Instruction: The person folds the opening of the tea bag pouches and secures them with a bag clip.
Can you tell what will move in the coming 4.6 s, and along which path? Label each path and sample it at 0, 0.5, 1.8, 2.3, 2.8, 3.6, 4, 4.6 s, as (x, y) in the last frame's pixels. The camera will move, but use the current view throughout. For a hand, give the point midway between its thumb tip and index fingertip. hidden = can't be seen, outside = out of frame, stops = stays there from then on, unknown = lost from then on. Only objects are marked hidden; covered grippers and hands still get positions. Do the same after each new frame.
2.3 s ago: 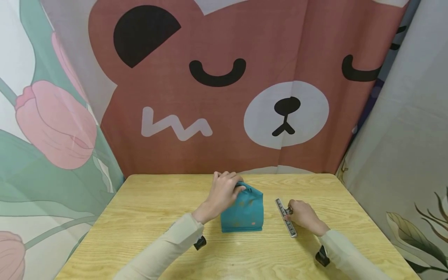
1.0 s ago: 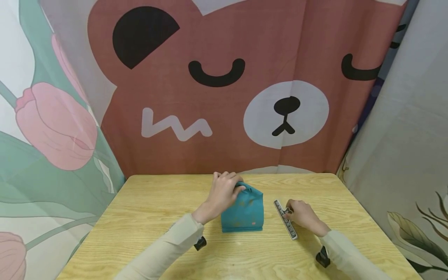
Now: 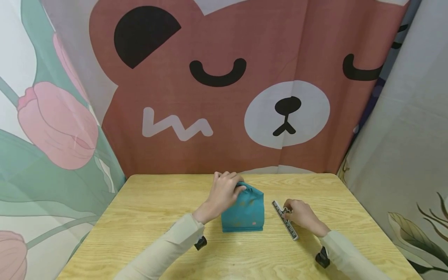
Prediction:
silver metal bag clip: (285, 220) (286, 218) (284, 207) (283, 202) (282, 201) (281, 198) (278, 197) (278, 196)
right hand: (285, 213) (285, 211) (285, 202) (285, 198) (284, 198) (283, 196) (282, 194) (282, 190)

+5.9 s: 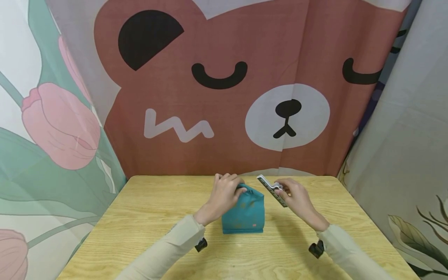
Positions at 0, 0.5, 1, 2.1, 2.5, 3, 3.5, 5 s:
silver metal bag clip: (272, 191) (270, 190) (267, 190) (262, 188) (259, 186) (256, 185) stops
right hand: (277, 188) (275, 186) (274, 187) (270, 184) (267, 183) (264, 182) stops

